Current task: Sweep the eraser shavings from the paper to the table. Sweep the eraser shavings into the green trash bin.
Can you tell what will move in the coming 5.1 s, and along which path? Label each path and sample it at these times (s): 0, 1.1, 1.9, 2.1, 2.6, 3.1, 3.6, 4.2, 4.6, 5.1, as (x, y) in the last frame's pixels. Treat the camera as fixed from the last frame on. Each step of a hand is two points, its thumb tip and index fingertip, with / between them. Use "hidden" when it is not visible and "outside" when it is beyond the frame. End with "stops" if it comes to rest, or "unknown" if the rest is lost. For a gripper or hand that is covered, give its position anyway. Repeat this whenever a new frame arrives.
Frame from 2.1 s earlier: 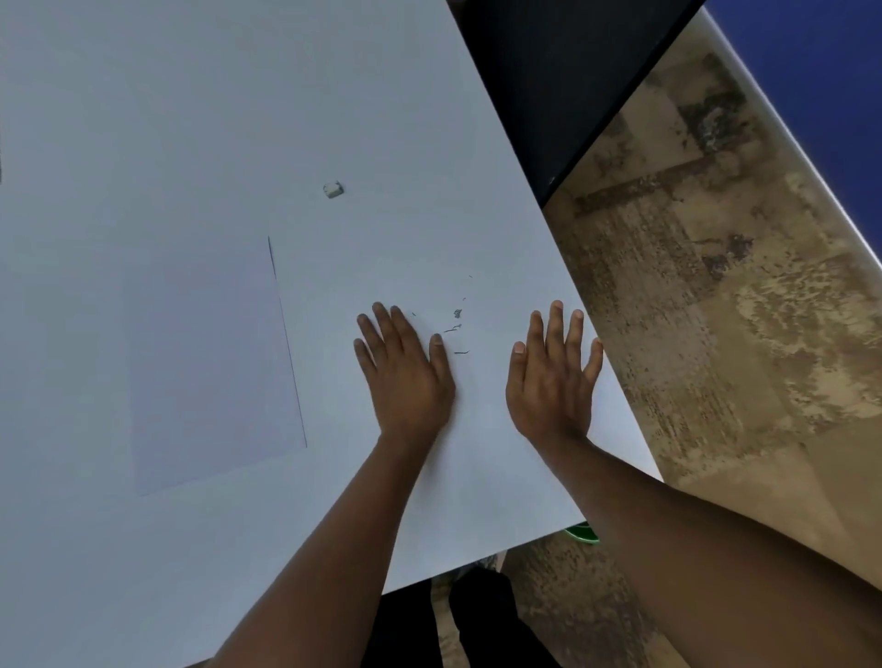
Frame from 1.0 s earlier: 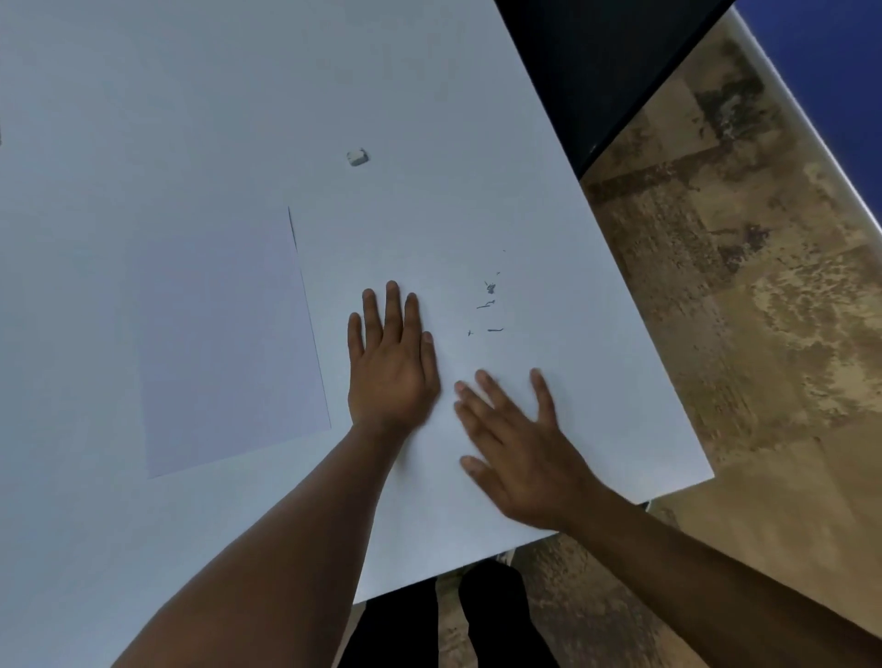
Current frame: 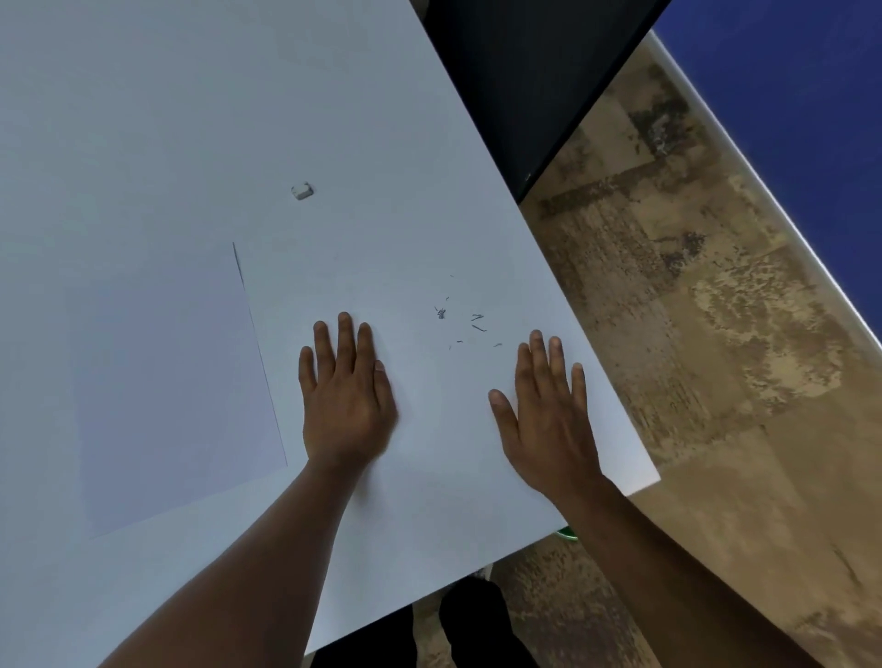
green plastic trash bin: (566, 533) (566, 533) (566, 533) (566, 533) (566, 533) (566, 533) (575, 494) (646, 520) (797, 581) outside
left hand: (371, 365)/(357, 325) (444, 333)/(444, 299) (645, 421)/(635, 411) (708, 485)/(704, 446) (707, 570)/(712, 536) (592, 506)/(577, 487) (538, 505)/(535, 495) (589, 522)/(586, 512) (687, 572)/(682, 562) (798, 611)/(813, 619)
right hand: (497, 390)/(526, 346) (503, 399)/(535, 356) (667, 456)/(661, 459) (744, 498)/(726, 478) (781, 571)/(768, 551) (662, 522)/(676, 495) (606, 514)/(620, 503) (689, 553)/(683, 548) (861, 617)/(859, 633) outside

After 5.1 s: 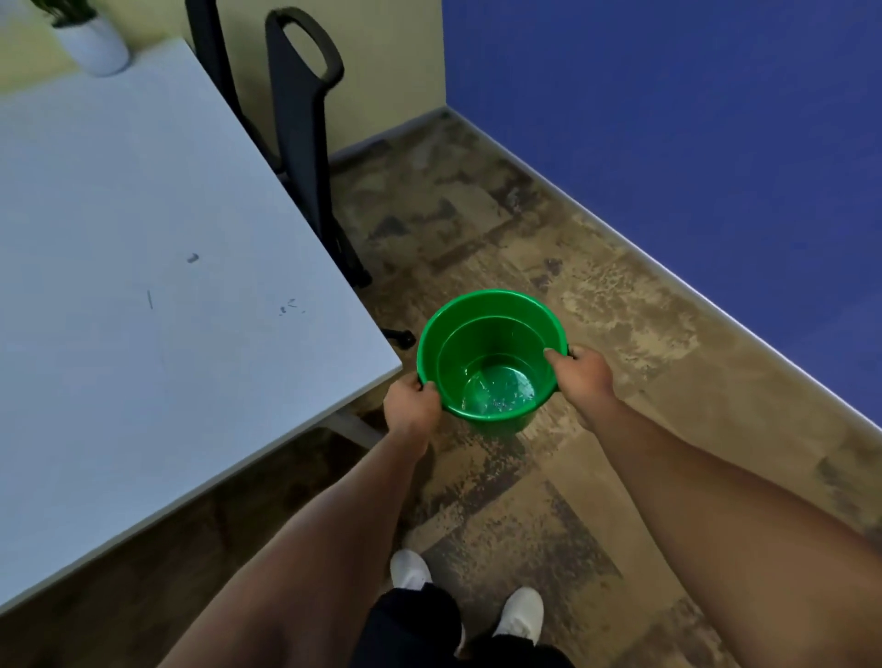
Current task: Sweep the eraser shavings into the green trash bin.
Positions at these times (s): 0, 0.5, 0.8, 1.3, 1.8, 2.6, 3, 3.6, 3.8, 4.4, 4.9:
green plastic trash bin: (492, 358) (463, 298) (449, 277) (413, 268) (392, 291) (380, 294) stops
dark eraser shavings: (289, 306) (289, 306) (289, 306) (289, 306) (289, 298) (291, 296) (285, 285) (286, 285) (296, 281) (328, 269) hidden
left hand: (428, 384)/(435, 386) (396, 315)/(377, 284) (354, 311)/(329, 280) (307, 310)/(275, 291) (323, 302)/(289, 312) (340, 307)/(310, 312) (367, 301)/(336, 296) (372, 284)/(339, 276) (322, 297)/(284, 299) (376, 302)/(355, 283) (380, 293)/(361, 281)
right hand: (546, 349)/(549, 363) (517, 299)/(520, 305) (501, 278)/(508, 280) (455, 269)/(460, 271) (427, 292)/(429, 295) (415, 297)/(412, 299) stops

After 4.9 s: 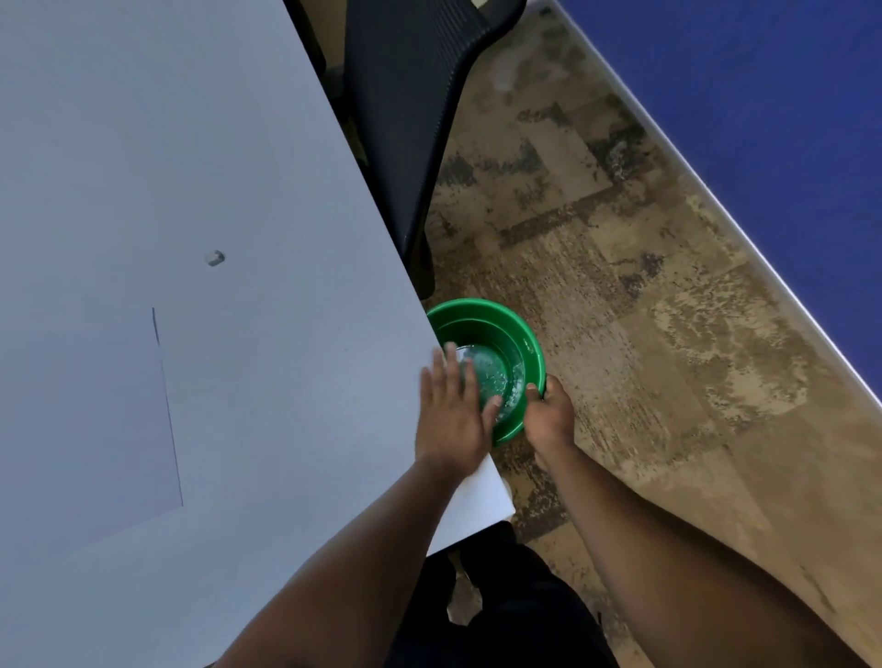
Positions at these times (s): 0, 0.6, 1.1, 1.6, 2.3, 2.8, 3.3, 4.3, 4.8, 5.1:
green plastic trash bin: (488, 365) (480, 365) (477, 363) (484, 360) (485, 362) (485, 363) (489, 362) (528, 370) (599, 444) (630, 532)
left hand: (495, 392)/(462, 353) (376, 366)/(326, 363) (435, 372)/(404, 335) (474, 395)/(460, 346) (467, 402)/(453, 353) (421, 358)/(380, 330) (368, 345)/(326, 337) (496, 392)/(518, 365) (565, 484)/(552, 418) (572, 553)/(523, 509)
right hand: (531, 387)/(525, 378) (524, 381)/(518, 376) (521, 380)/(515, 373) (522, 377)/(518, 372) (524, 381)/(518, 375) (531, 380)/(524, 374) (538, 374)/(530, 373) (591, 381)/(583, 378) (672, 475)/(658, 469) (701, 544)/(689, 547)

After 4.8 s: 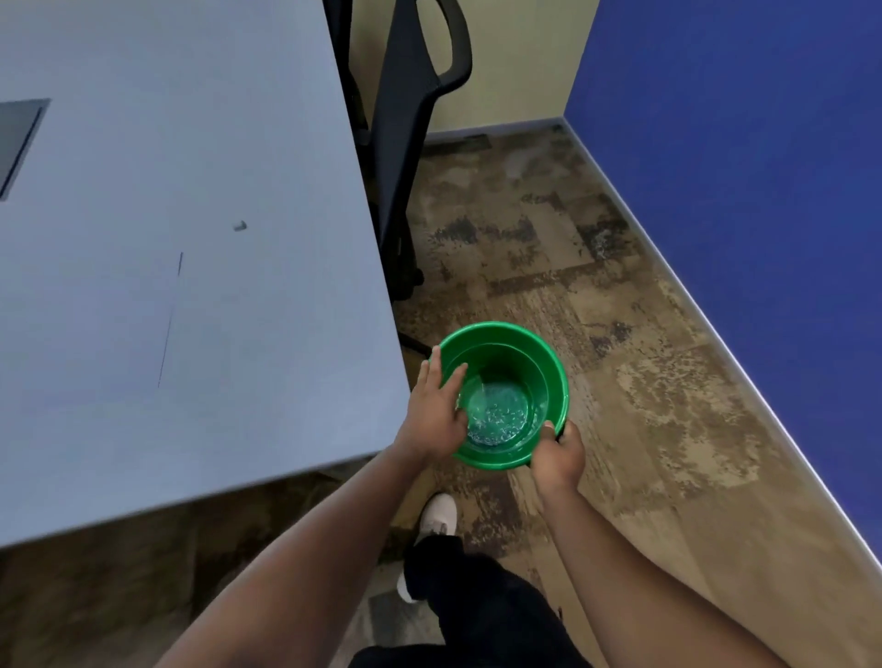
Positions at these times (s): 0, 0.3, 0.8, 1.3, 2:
green plastic trash bin: (499, 395) (502, 453) (499, 488) (469, 499) (456, 505)
left hand: (461, 413)/(460, 361) (450, 454)/(419, 416) (444, 509)/(440, 495) (430, 521)/(429, 524) (424, 529)/(422, 533)
right hand: (551, 425)/(543, 423) (564, 481)/(554, 482) (547, 495)/(546, 495) (509, 507)/(504, 506) (492, 508)/(492, 500)

